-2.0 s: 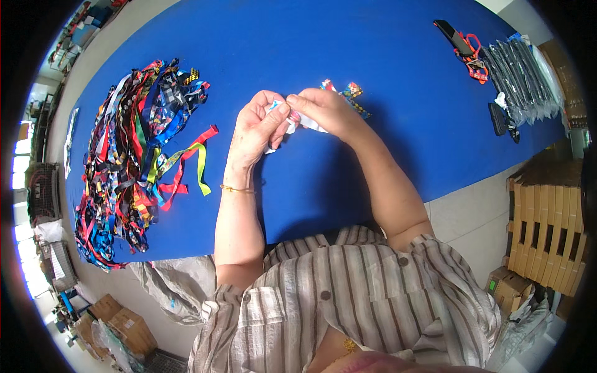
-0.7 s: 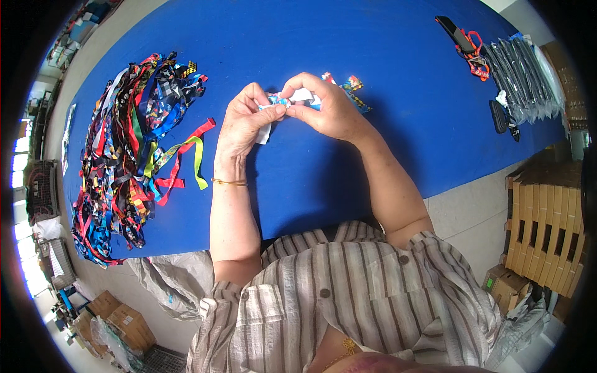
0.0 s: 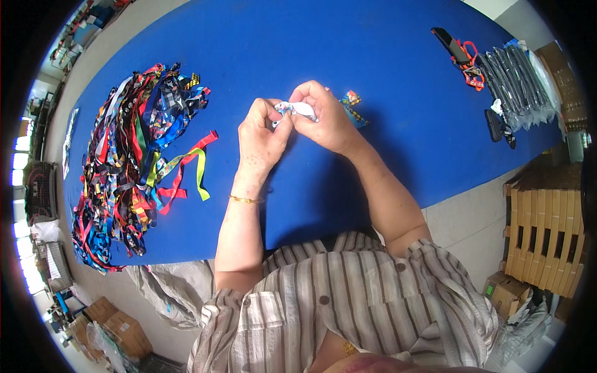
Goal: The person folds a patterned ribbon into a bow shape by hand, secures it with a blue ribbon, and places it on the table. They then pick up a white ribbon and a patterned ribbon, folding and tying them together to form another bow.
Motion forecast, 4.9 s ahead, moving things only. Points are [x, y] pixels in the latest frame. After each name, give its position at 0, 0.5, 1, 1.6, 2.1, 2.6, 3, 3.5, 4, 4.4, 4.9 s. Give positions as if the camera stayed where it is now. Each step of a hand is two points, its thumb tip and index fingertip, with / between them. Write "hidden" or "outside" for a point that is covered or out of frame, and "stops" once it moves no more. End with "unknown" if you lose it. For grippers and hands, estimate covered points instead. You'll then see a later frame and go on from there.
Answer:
left hand: [289, 113]/[276, 117] [294, 119]/[285, 125] [290, 120]/[286, 121] [289, 112]/[282, 108] [271, 109]/[278, 94] [292, 113]/[285, 100] [282, 108]/[278, 97] [290, 112]/[284, 103] [288, 111]/[279, 101] [270, 102]/[276, 108] [266, 98]/[273, 104]
right hand: [293, 116]/[293, 102] [298, 100]/[298, 114] [297, 109]/[297, 111] [304, 95]/[308, 93] [303, 98]/[308, 97] [301, 97]/[301, 99] [298, 101]/[294, 102] [303, 98]/[306, 96] [292, 107]/[291, 107] [296, 98]/[295, 102] [303, 92]/[300, 96]

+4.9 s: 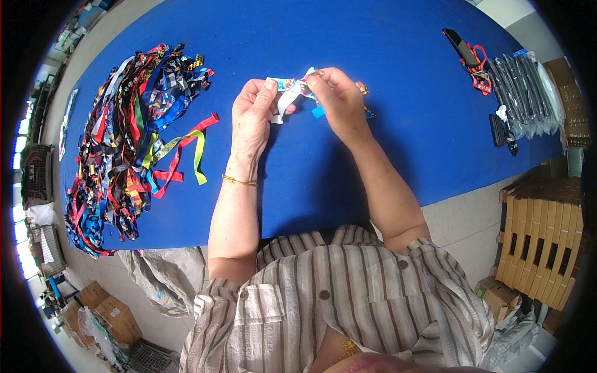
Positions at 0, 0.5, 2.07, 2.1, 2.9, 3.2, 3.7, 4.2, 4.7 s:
white and blue patterned ribbon: [294, 88] [281, 88] [306, 115] [307, 114] [306, 109] [306, 109] [310, 108] [299, 96] [299, 91]
left hand: [273, 82]/[279, 89] [278, 83]/[282, 85] [288, 91]/[307, 102] [286, 90]/[308, 101] [302, 110]/[298, 88] [305, 108]/[302, 96] [309, 108]/[308, 112] [289, 94]/[291, 97] [285, 89]/[297, 95]
right hand: [311, 79]/[308, 82] [294, 96]/[296, 99] [310, 84]/[315, 82] [312, 82]/[317, 81] [301, 96]/[310, 98] [301, 100]/[308, 103] [313, 80]/[312, 86] [312, 86]/[301, 75] [318, 78]/[308, 81]

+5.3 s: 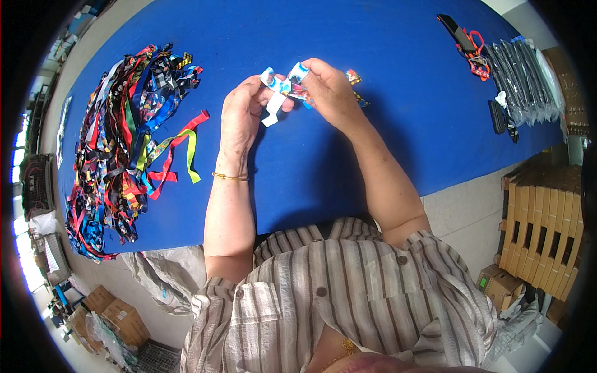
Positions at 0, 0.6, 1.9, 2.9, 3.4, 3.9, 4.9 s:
white and blue patterned ribbon: [284, 88] [281, 88] [282, 84] [283, 85] [285, 87] [345, 118] [335, 86]
left hand: [256, 79]/[279, 79] [267, 82]/[279, 81] [251, 75]/[281, 91] [283, 82]/[287, 89] [283, 83]/[284, 91] [341, 117]/[336, 127] [317, 93]/[319, 83]
right hand: [303, 74]/[295, 74] [299, 77]/[288, 73] [302, 72]/[288, 87] [298, 73]/[296, 75] [301, 80]/[299, 83] [352, 113]/[357, 116] [338, 83]/[345, 85]

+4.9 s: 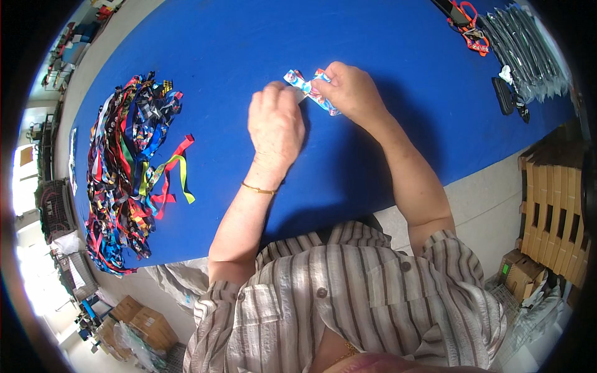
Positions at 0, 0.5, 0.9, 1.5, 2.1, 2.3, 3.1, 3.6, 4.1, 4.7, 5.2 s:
left hand: [293, 99]/[293, 90] [305, 110]/[311, 89] [311, 110]/[313, 88] [315, 108]/[313, 88] [317, 109]/[313, 87] [319, 106]/[317, 85] [314, 108]/[313, 87] [285, 108]/[288, 85] [270, 145]/[265, 142] [265, 140]/[261, 139] [174, 163]/[165, 147]
right hand: [316, 84]/[327, 84] [323, 79]/[331, 82] [324, 80]/[332, 77] [327, 84]/[335, 82] [320, 83]/[331, 71] [320, 83]/[332, 71] [316, 87]/[330, 74] [340, 59]/[341, 59] [355, 52]/[349, 54] stops

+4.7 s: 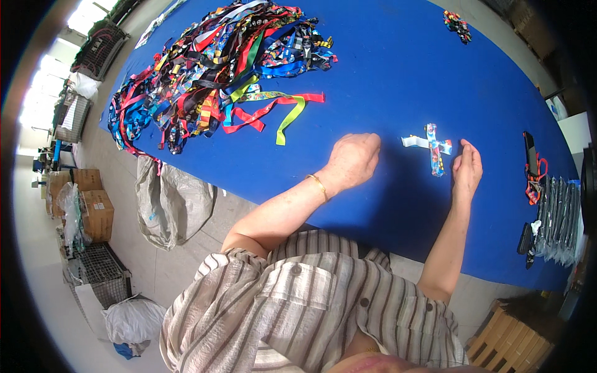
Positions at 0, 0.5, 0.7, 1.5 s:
lime green patterned ribbon: [285, 97] [286, 96] [286, 100] [329, 143]
left hand: [374, 150]/[372, 147] [284, 101]/[290, 83] [288, 102]/[292, 89] [387, 165]/[376, 165]
right hand: [468, 144]/[460, 140] [467, 142]/[461, 138] [467, 144]/[461, 140] [392, 179]/[399, 157]

